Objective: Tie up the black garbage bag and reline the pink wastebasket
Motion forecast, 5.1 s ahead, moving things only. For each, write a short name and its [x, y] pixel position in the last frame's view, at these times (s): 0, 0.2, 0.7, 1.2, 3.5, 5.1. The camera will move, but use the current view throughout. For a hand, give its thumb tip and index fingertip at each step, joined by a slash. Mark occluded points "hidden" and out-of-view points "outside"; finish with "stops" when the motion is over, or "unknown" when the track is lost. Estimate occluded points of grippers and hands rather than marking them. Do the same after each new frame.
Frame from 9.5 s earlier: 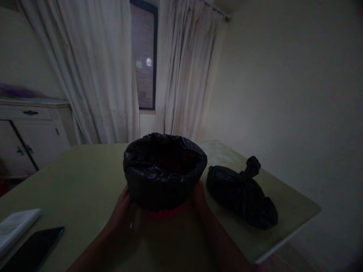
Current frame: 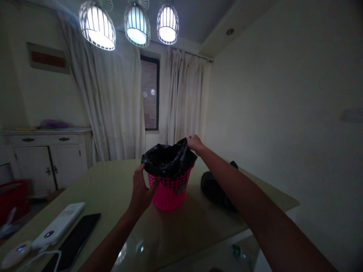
open black bin liner: [169, 159] [169, 158] [163, 149] [127, 132] [117, 185] [117, 185]
filled black garbage bag: [218, 190] [218, 190] [218, 190] [218, 190] [178, 147] [171, 166]
left hand: [158, 176]/[146, 162] [162, 176]/[152, 163] [163, 174]/[149, 160] [134, 166]/[111, 156] [153, 210]/[157, 196] [158, 155]/[159, 156]
right hand: [187, 138]/[185, 142] [183, 132]/[181, 136] [160, 111]/[160, 113] [144, 100]/[144, 102] [183, 125]/[182, 127] [180, 161]/[178, 163]

